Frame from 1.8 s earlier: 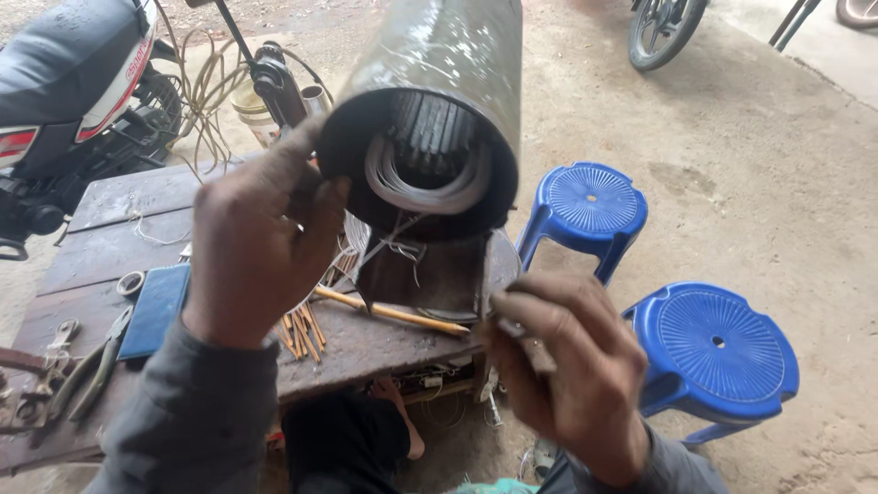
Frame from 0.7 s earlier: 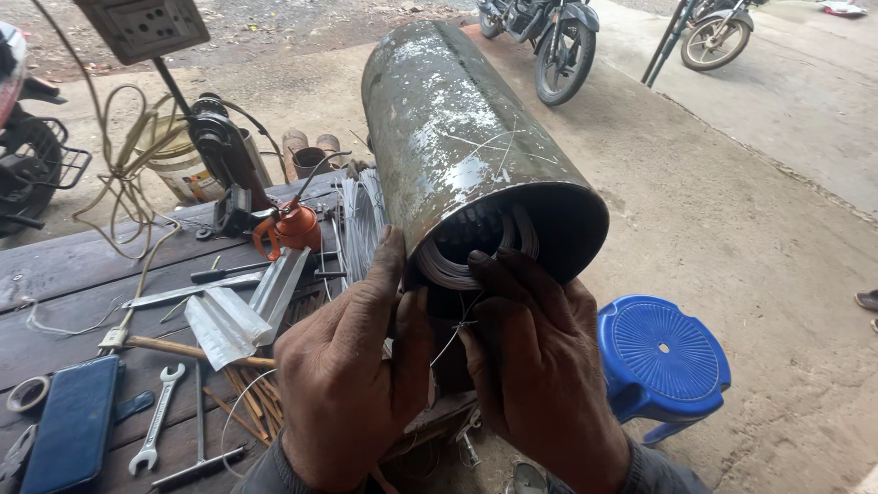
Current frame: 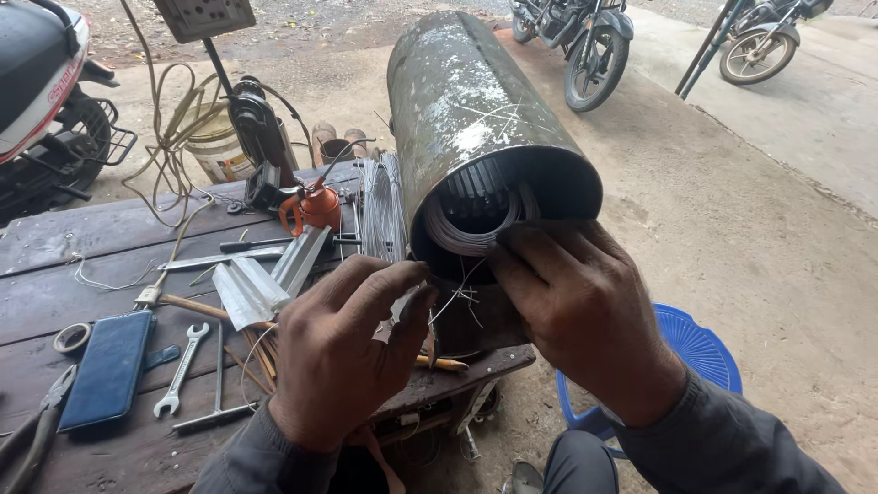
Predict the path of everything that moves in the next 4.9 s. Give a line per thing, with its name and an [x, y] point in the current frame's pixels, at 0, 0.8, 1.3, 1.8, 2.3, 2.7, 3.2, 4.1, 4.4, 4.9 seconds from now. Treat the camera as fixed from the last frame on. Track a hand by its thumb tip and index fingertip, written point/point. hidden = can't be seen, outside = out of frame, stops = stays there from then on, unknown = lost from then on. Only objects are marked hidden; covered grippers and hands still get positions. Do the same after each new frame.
olive-green cylindrical motor stator: [483, 144] [492, 134] [447, 135] [448, 107] [455, 112] [467, 129] [446, 108] [454, 114] [454, 121] [477, 136]
rusty metal swivel stand: [473, 316] [509, 285] [433, 293] [491, 290] [500, 296] [507, 294] [507, 282] [398, 254] [481, 236] [500, 287]
left hand: [425, 297]/[415, 272] [245, 256]/[251, 230] [460, 390]/[460, 342] [464, 268]/[452, 222] [463, 267]/[459, 195] [513, 319]/[463, 213] [525, 324]/[451, 226] [327, 220]/[312, 179] [282, 108]/[285, 118] [350, 83]/[355, 75]
right hand: [513, 280]/[495, 250] [570, 255]/[628, 207] [732, 236]/[760, 226] [503, 207]/[482, 169] [511, 235]/[486, 197] [514, 256]/[506, 228] [520, 201]/[528, 206] [648, 305]/[666, 292] [743, 289]/[755, 279] [543, 268]/[529, 213]

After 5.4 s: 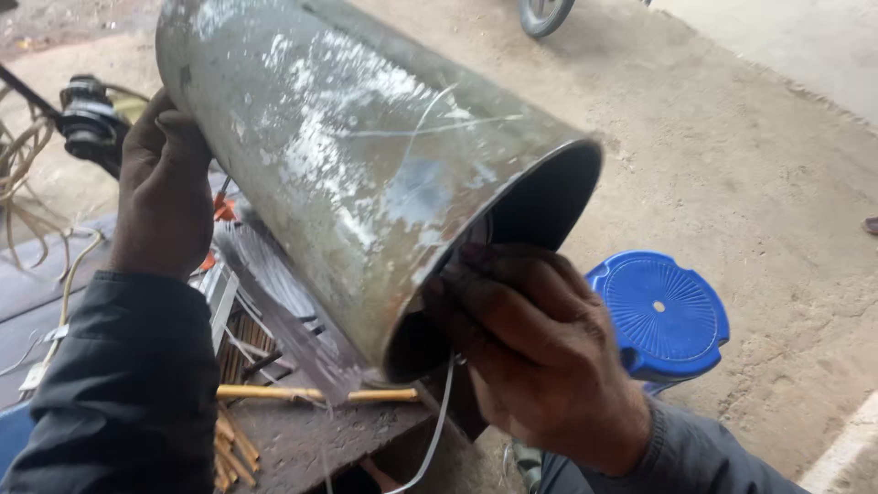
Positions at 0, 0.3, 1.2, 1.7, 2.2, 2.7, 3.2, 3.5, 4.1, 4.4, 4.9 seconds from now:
olive-green cylindrical motor stator: [370, 165] [389, 201] [372, 186] [372, 186] [372, 186] [372, 186] [365, 169] [361, 176] [364, 168] [384, 183] [384, 183]
rusty metal swivel stand: [439, 398] [427, 389] [479, 366] stops
folded translucent plastic strip: hidden hidden [149, 358] [308, 478] outside outside [543, 250] [511, 244] [486, 238] [471, 235] [449, 229]
left hand: [172, 107]/[235, 107] [151, 156]/[99, 111] [154, 345]/[24, 328] outside outside outside [440, 305]/[359, 182] [450, 326]/[349, 185] [424, 332]/[347, 191] [304, 358]/[220, 233] [241, 334]/[188, 322]
right hand: [466, 334]/[439, 299] [483, 341]/[456, 297] [598, 434]/[592, 415] outside/[530, 438] outside/[536, 431] [585, 493]/[573, 434] [617, 276]/[619, 260] [573, 265]/[577, 259] [482, 206]/[476, 194] [496, 224]/[509, 213] [603, 443]/[616, 421]

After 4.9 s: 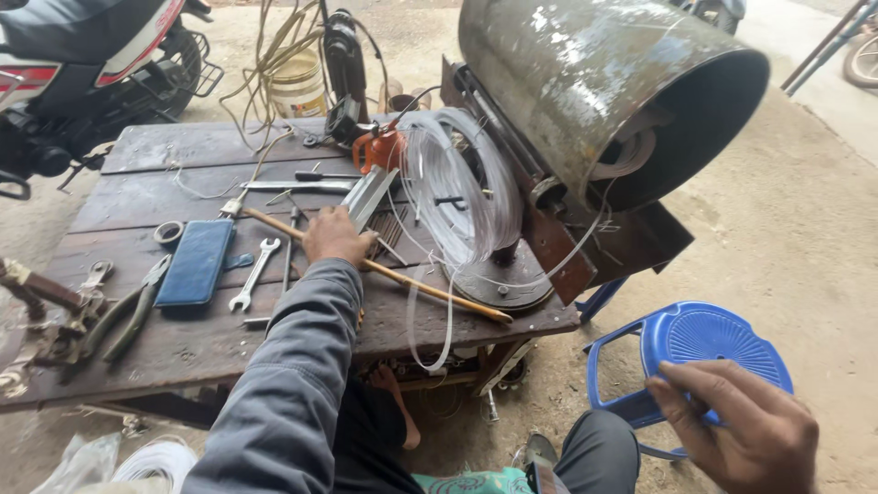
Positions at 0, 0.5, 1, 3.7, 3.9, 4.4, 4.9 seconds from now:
folded translucent plastic strip, stained: [366, 199] [387, 117] [640, 301] [560, 369] [603, 350] [622, 390] [584, 375]
left hand: [383, 219]/[349, 198] [329, 200]/[318, 199] [545, 333]/[572, 296] unknown
right hand: [661, 386]/[678, 373] [725, 411]/[872, 267] [626, 371]/[685, 262] [559, 377]/[563, 374] [600, 361]/[608, 350] [615, 420]/[635, 381] [610, 411]/[604, 406]

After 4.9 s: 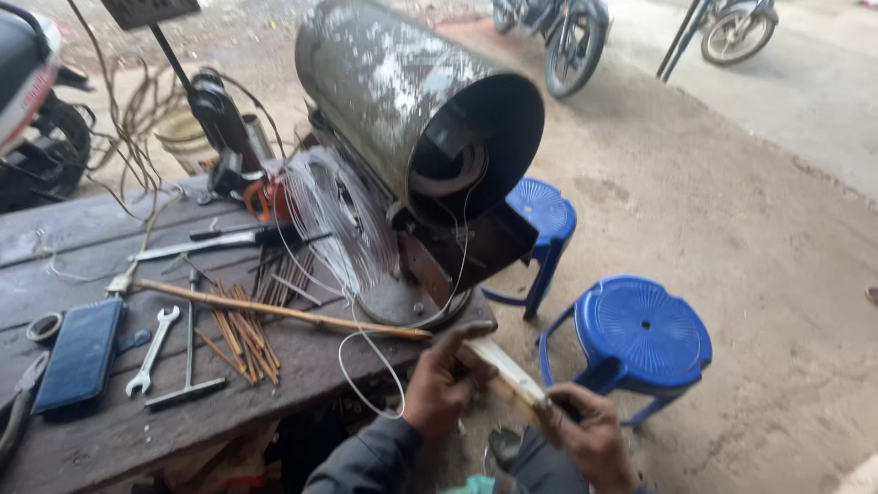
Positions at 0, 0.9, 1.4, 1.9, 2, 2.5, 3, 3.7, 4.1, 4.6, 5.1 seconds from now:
olive-green cylindrical motor stator: [418, 107] [418, 107] [418, 107] [429, 123] [424, 126] [421, 122] [414, 119] stops
rusty metal swivel stand: [464, 254] [464, 254] [464, 254] [435, 267] [436, 265] [423, 268] stops
folded translucent plastic strip, stained: [508, 373] [502, 400] [549, 231] [474, 201] [464, 199] [429, 191] [415, 197] [400, 176] [411, 194] [394, 172] [469, 272]
left hand: [493, 368]/[491, 317] [467, 403]/[468, 355] [402, 249]/[369, 185] [393, 119]/[394, 74] [377, 131]/[374, 77] [351, 168]/[359, 107] [236, 185]/[247, 167] [274, 224]/[276, 206] [222, 286]/[233, 260] [273, 284]/[283, 256] [234, 294]/[240, 266]
right hand: [543, 401]/[539, 397] [525, 437]/[530, 373] [604, 272]/[590, 232] [522, 240]/[506, 188] [513, 243]/[498, 191] [472, 233]/[461, 199] [436, 184]/[430, 169] [360, 201]/[388, 168] [448, 226]/[438, 222] [388, 193]/[402, 183] [516, 351]/[517, 340]

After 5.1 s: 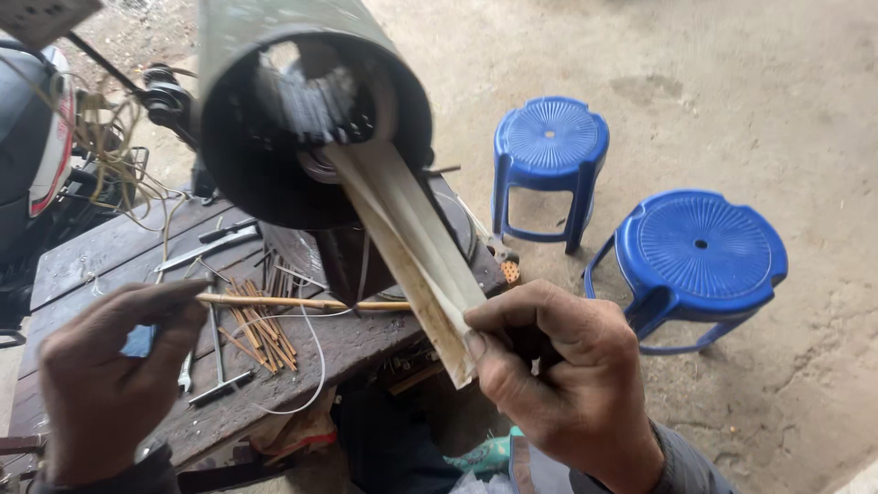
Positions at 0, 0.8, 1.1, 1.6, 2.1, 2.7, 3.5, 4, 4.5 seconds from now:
olive-green cylindrical motor stator: [309, 96] [309, 96] [309, 96] hidden hidden [326, 187] [349, 178] [316, 196] [322, 190]
rusty metal swivel stand: [357, 258] [357, 258] [357, 258] [357, 258] [357, 258] [357, 258] [357, 258] [357, 258] [374, 244]
folded translucent plastic strip, stained: [409, 254] [416, 314] [379, 367] [369, 369] [422, 253] [351, 195] [367, 195] [327, 215] [551, 211]
left hand: [193, 310]/[193, 281] [293, 315]/[256, 256] [284, 366]/[240, 258] [261, 365]/[231, 338] [189, 263]/[185, 261] [181, 175]/[172, 160] [186, 185]/[149, 173] [248, 204]/[241, 194] [319, 281]/[302, 252]
right hand: [476, 336]/[475, 324] [512, 388]/[506, 377] [508, 443]/[497, 430] [448, 422]/[444, 336] [481, 308]/[486, 263] [424, 208]/[400, 191] [420, 196]/[441, 201] [385, 216]/[398, 228] [615, 237]/[623, 244]

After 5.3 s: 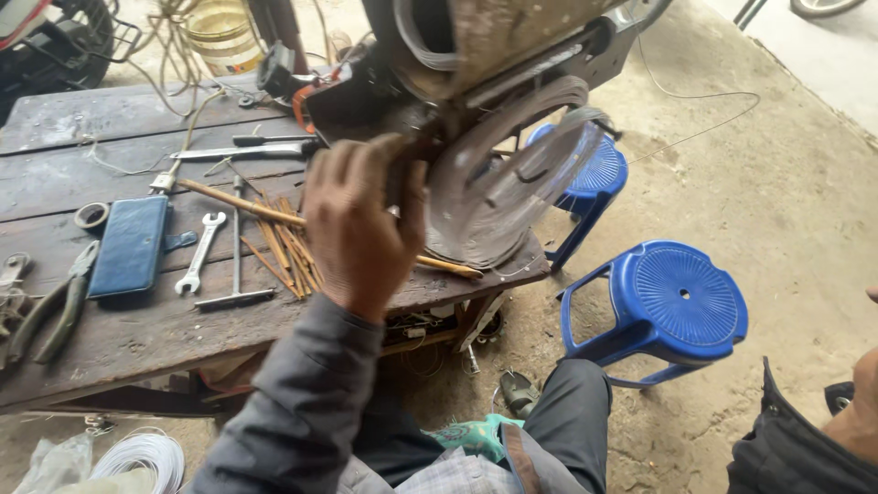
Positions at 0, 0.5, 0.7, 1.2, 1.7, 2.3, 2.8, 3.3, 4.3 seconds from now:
olive-green cylindrical motor stator: [494, 34] [526, 52] [527, 42] [543, 60] [506, 53] stops
rusty metal swivel stand: [425, 110] [514, 153] [524, 178] [497, 181] [509, 177] stops
folded translucent plastic strip, stained: [779, 176] [831, 158] [852, 152] [817, 189] [421, 290] [308, 298] [319, 304] [311, 306] [305, 310]
thin dark rod: hidden hidden hidden hidden hidden [368, 185] [584, 90] hidden hidden
left hand: [415, 156]/[402, 141] [578, 208]/[577, 181] [537, 85]/[544, 48] [502, 53]/[505, 47] [339, 255]/[356, 247] [322, 272]/[333, 275] [334, 291]/[343, 292] [329, 293]/[336, 291] [324, 299]/[331, 294]

